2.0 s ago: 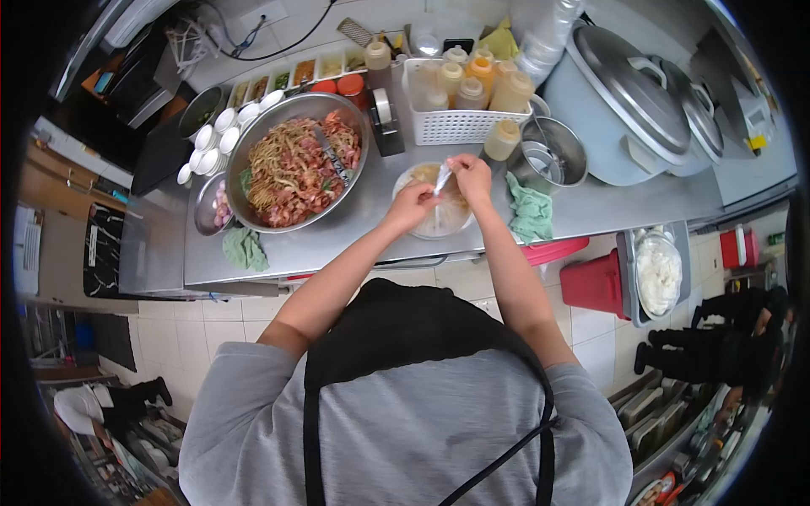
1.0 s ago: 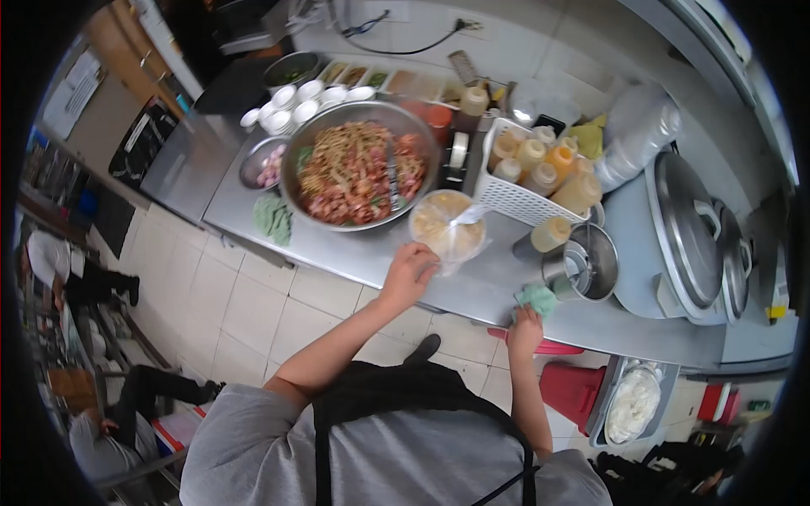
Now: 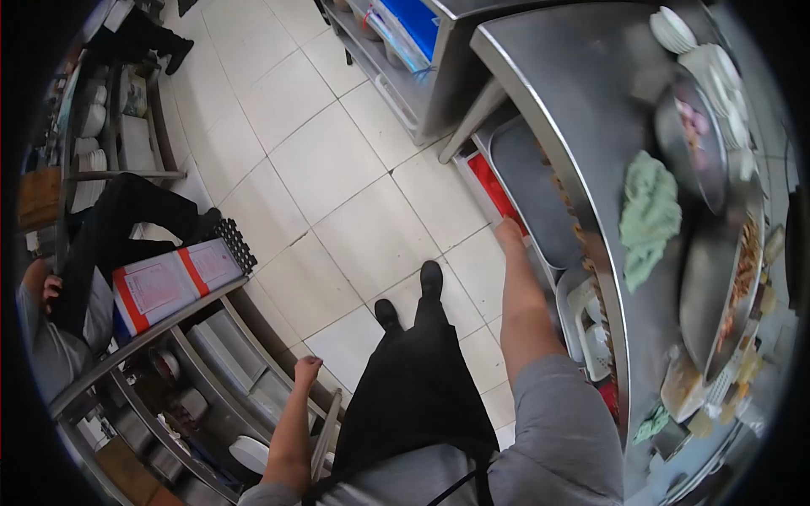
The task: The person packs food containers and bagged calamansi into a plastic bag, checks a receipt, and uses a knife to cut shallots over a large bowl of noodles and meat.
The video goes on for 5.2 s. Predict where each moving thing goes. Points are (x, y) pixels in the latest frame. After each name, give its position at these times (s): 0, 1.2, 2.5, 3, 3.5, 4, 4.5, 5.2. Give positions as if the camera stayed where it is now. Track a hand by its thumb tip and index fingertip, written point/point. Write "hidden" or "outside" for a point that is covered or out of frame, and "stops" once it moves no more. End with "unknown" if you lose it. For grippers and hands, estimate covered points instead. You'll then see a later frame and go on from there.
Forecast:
white bin of red bags: (491, 190) (465, 219) stops
red carrier bag: hidden (471, 190) (407, 251) (384, 249) (405, 286) (481, 192) hidden hidden
left hand: (321, 362)/(319, 362) (360, 329)/(359, 329) (369, 216)/(379, 217) (387, 278)/(393, 277) (408, 321)/(386, 263) (396, 273)/(388, 264) (369, 282)/(368, 281) (398, 298)/(388, 279)
right hand: (500, 225)/(502, 221) (501, 235)/(505, 236) (448, 254)/(446, 243) (396, 276)/(394, 263) (415, 256)/(419, 232) (481, 232)/(476, 219) (520, 203)/(523, 202) (462, 258)/(462, 253)

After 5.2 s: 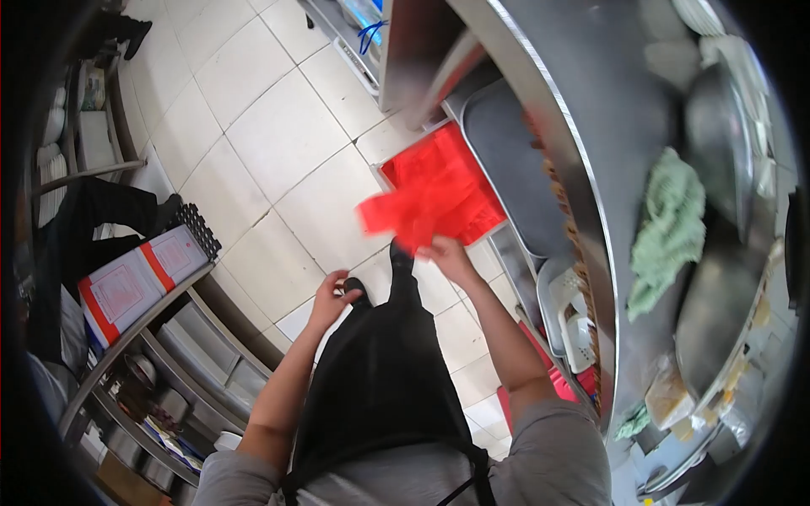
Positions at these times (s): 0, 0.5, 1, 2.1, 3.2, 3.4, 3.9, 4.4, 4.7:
round food container wrapped in clear plastic: (668, 396) (668, 396) (668, 396) (668, 396) (668, 396) (668, 396) (668, 396) (677, 391) (693, 447)
red carrier bag: (408, 215) (468, 437) (481, 432) (632, 458) (645, 445) (587, 499) (549, 450) outside (675, 473)
left hand: (358, 292)/(346, 271) outside/(395, 486) (552, 498)/(567, 490) unknown
right hand: (428, 246)/(429, 240) (608, 482)/(607, 474) (621, 454)/(635, 447) outside unknown

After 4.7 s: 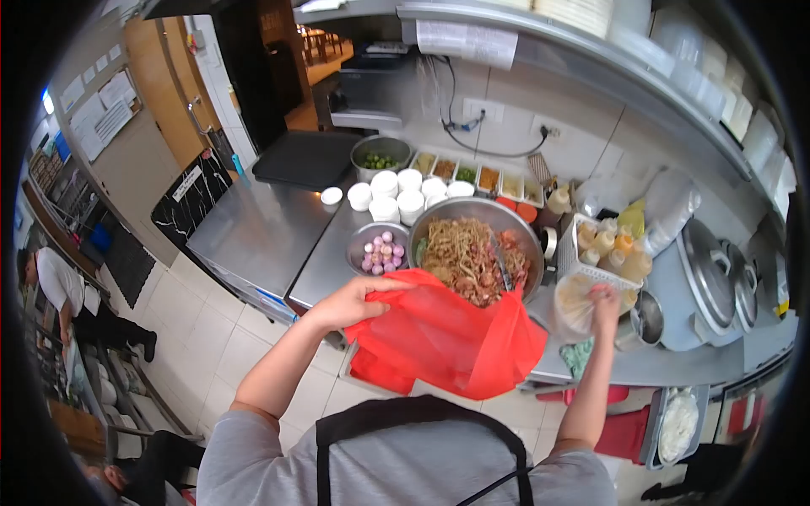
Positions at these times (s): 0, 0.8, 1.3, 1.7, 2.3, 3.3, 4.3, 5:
round food container wrapped in clear plastic: (581, 305) (332, 301) (275, 262) (300, 264) (311, 243) stops
red carrier bag: (443, 339) (338, 320) (269, 276) (302, 273) (304, 260) stops
small clear plastic bag: hidden hidden hidden hidden hidden hidden (477, 187) (345, 191)
left hand: (387, 310)/(412, 288) (294, 297)/(310, 273) (213, 284)/(219, 261) (260, 301)/(265, 272) (269, 224)/(266, 204) (418, 184)/(420, 167) (467, 209)/(465, 199) (328, 190)/(326, 179)
right hand: (591, 293)/(592, 289) (338, 300)/(339, 295) (281, 254)/(281, 249) (300, 258)/(293, 258) (483, 184)/(482, 172) (718, 177)/(715, 177) (471, 208)/(479, 196) (357, 191)/(358, 177)

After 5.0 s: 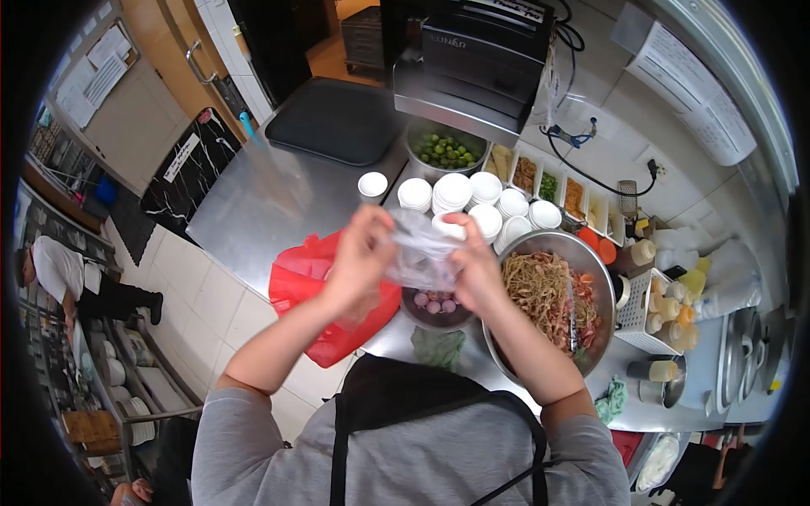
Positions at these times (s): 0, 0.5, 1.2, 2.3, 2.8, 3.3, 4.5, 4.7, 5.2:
small clear plastic bag: (421, 250) (373, 182) (354, 207) (366, 210) (358, 208) (359, 208) (419, 190) (454, 217) (499, 290)
handful of green calamansi: hidden hidden hidden hidden hidden hidden (449, 222) (452, 224) (497, 323)
left hand: (394, 243)/(391, 225) (348, 183)/(356, 177) (339, 214)/(349, 208) (352, 212)/(360, 210) (345, 211)/(353, 209) (345, 209)/(353, 209) (419, 235)/(431, 193) (437, 239)/(457, 202) (513, 282)/(519, 231)
right hand: (442, 253)/(443, 224) (401, 183)/(389, 172) (435, 122)/(439, 117) (432, 140)/(435, 132) (442, 122)/(444, 115) (431, 140)/(433, 132) (448, 196)/(434, 199) (473, 206)/(455, 208) (511, 268)/(512, 249)

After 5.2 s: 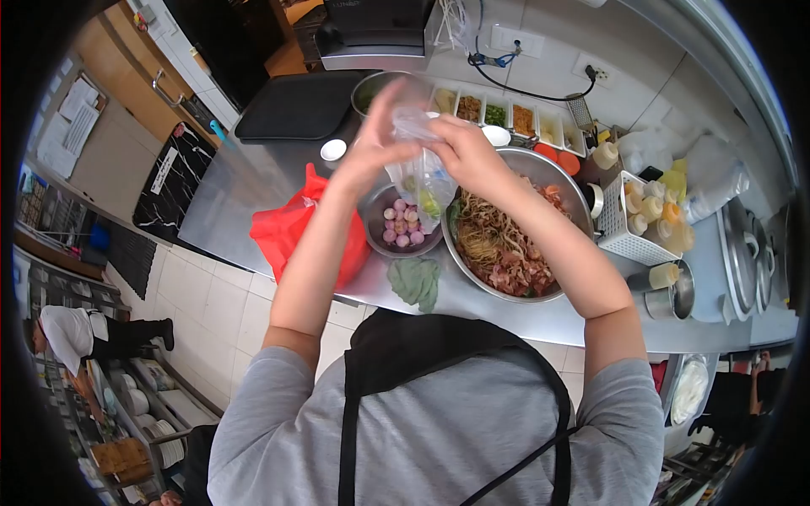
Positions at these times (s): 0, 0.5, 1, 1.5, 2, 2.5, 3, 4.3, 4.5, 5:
small clear plastic bag: (420, 171) (471, 167) (498, 192) (460, 147) (441, 179) (472, 193) (465, 210) (420, 213) (405, 212) (316, 218)
handful of green calamansi: (429, 204) (461, 216) hidden hidden hidden (465, 222) (465, 224) (431, 228) (419, 223) (342, 228)
left hand: (427, 157)/(424, 117) (484, 185)/(480, 198) (459, 208)/(461, 193) (431, 187)/(425, 180) (409, 147)/(411, 144) (473, 186)/(467, 183) (459, 206)/(453, 200) (408, 182)/(418, 178) (414, 170)/(429, 179) (313, 243)/(291, 214)
right hand: (424, 147)/(422, 132) (471, 153)/(477, 129) (504, 173)/(487, 142) (552, 112)/(532, 76) (455, 199)/(470, 217) (526, 154)/(524, 147) (481, 193)/(478, 197) (436, 184)/(430, 178) (431, 168)/(426, 163) (339, 162)/(328, 158)

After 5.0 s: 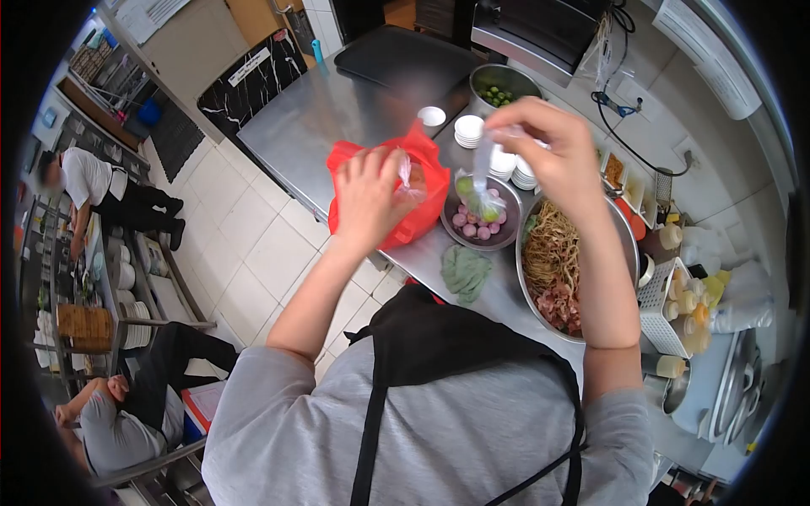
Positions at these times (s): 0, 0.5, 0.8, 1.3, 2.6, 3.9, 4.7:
red carrier bag: (395, 196) (376, 198) (383, 199) (383, 199) (383, 199) (372, 200) (383, 205)
small clear plastic bag: (481, 180) (364, 187) (354, 200) hidden hidden hidden hidden
white paper receipt: (686, 29) (686, 29) (686, 29) (530, 151) (614, 309) (378, 217) (370, 212)
left hand: (404, 196)/(397, 158) (320, 163)/(319, 160) (320, 154)/(305, 140) (525, 147)/(524, 123) (586, 286)/(586, 275) (312, 201)/(313, 175) (304, 203)/(306, 181)
right hand: (503, 135)/(494, 126) (388, 147)/(381, 140) (606, 33)/(623, 29) (554, 198)/(556, 192) (623, 317)/(619, 313) (392, 196)/(399, 184) (440, 184)/(442, 146)

